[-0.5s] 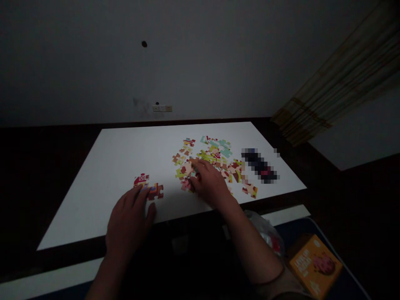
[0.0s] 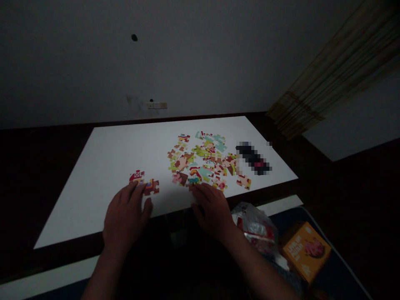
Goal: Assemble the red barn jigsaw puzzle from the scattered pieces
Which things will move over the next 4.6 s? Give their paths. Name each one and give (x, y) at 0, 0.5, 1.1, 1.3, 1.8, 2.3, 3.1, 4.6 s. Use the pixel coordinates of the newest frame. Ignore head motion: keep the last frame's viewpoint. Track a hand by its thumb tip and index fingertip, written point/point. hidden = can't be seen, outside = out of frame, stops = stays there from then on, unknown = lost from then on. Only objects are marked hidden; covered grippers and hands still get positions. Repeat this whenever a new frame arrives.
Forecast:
yellow and red puzzle piece: (244, 182) (244, 182) (244, 182) (244, 182) (244, 182) (221, 183) hidden hidden
right hand: (197, 206)/(190, 189) (202, 202)/(200, 191) (201, 211)/(198, 198) (206, 209)/(203, 196) (230, 204)/(228, 192) (222, 203)/(219, 192) (232, 161)/(228, 155) (213, 153)/(212, 155)

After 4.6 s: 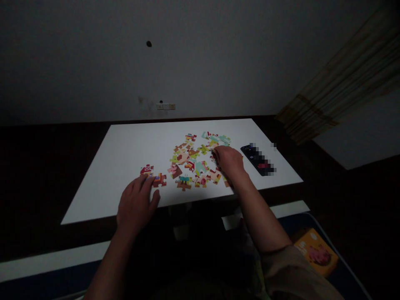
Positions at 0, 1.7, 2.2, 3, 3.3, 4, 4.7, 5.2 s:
left hand: (157, 191)/(156, 176) (156, 190)/(155, 176) (156, 192)/(155, 177) (154, 197)/(155, 182) (154, 197)/(155, 182) (155, 193)/(156, 181) (151, 197)/(156, 185) (149, 201)/(153, 188)
right hand: (218, 151)/(217, 154) (214, 157)/(212, 156) (226, 175)/(222, 172) (227, 184)/(222, 181) (226, 183)/(222, 180) (225, 181)/(221, 179) (189, 140)/(189, 136) (195, 145)/(197, 143)

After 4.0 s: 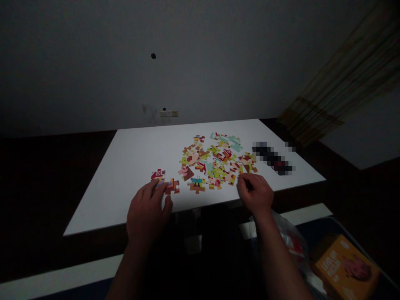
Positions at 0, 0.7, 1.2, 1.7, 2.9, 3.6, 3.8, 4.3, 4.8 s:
red, white and yellow barn puzzle piece: (199, 139) (198, 138) (204, 142) hidden (163, 174) stops
left hand: (168, 196)/(168, 183) (164, 201)/(169, 187) (162, 205)/(166, 191) (161, 206)/(164, 191) (161, 201)/(161, 187) (165, 202)/(168, 185) (166, 201)/(169, 185) (168, 199)/(170, 183) (168, 198)/(170, 183)
right hand: (243, 181)/(238, 178) (199, 140)/(198, 137) (204, 146)/(207, 144) unknown

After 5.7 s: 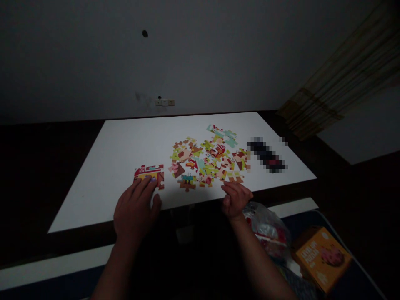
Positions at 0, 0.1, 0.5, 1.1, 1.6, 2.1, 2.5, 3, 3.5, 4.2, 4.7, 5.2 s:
pale blue puzzle piece with red roof: (192, 165) (192, 165) (192, 165) (192, 165) (192, 165) (192, 165) (190, 163) (174, 164) (156, 165) stops
left hand: (156, 196)/(158, 180) (156, 196)/(158, 180) (156, 197)/(158, 179) (156, 197)/(157, 181) (154, 199)/(157, 183) (151, 203)/(153, 187) (146, 208)/(150, 191) (141, 217)/(145, 198) (141, 218)/(145, 199) (142, 216)/(144, 198) (146, 213)/(148, 195) (153, 205)/(154, 190)
right hand: (228, 196)/(222, 188) (228, 197)/(223, 188) (227, 196)/(223, 188) (226, 196)/(223, 188) (217, 184)/(214, 180) (199, 170)/(200, 168) (192, 168)/(190, 161) unknown

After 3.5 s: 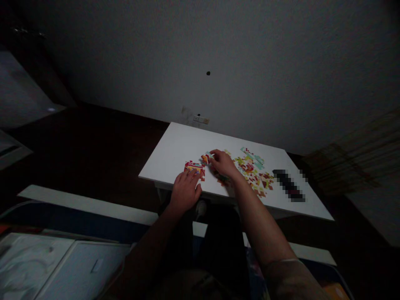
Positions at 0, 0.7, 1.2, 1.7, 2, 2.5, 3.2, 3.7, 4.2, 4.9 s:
left hand: (199, 185)/(203, 175) (199, 184)/(202, 174) (201, 184)/(203, 174) (206, 181)/(207, 172) (210, 175)/(211, 168) stops
right hand: (211, 158)/(210, 155) (202, 161)/(201, 158) (211, 171)/(207, 166) (263, 192)/(259, 189) (266, 188)/(262, 183) (248, 182)/(246, 175) (254, 182)/(249, 174) (252, 185)/(248, 178) stops

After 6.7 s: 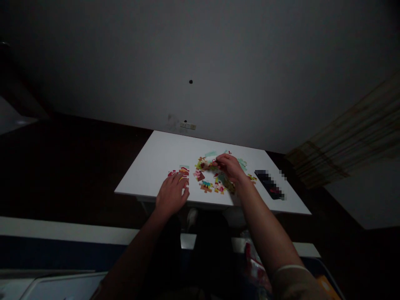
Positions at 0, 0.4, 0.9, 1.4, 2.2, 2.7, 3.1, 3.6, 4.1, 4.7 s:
pale blue sky puzzle piece: (212, 156) (216, 161) (253, 178) (244, 176) stops
yellow-green and brown puzzle piece: (243, 192) (243, 192) (243, 192) (243, 192) (245, 195) (242, 201) (240, 196) (248, 192) stops
right hand: (218, 158)/(218, 160) (224, 164)/(224, 160) (260, 180)/(260, 177) (252, 178)/(250, 178) (244, 199)/(248, 192) (249, 202)/(246, 196) (248, 197)/(244, 194) (256, 188)/(254, 185) (252, 188)/(255, 183) (253, 197)/(251, 191)

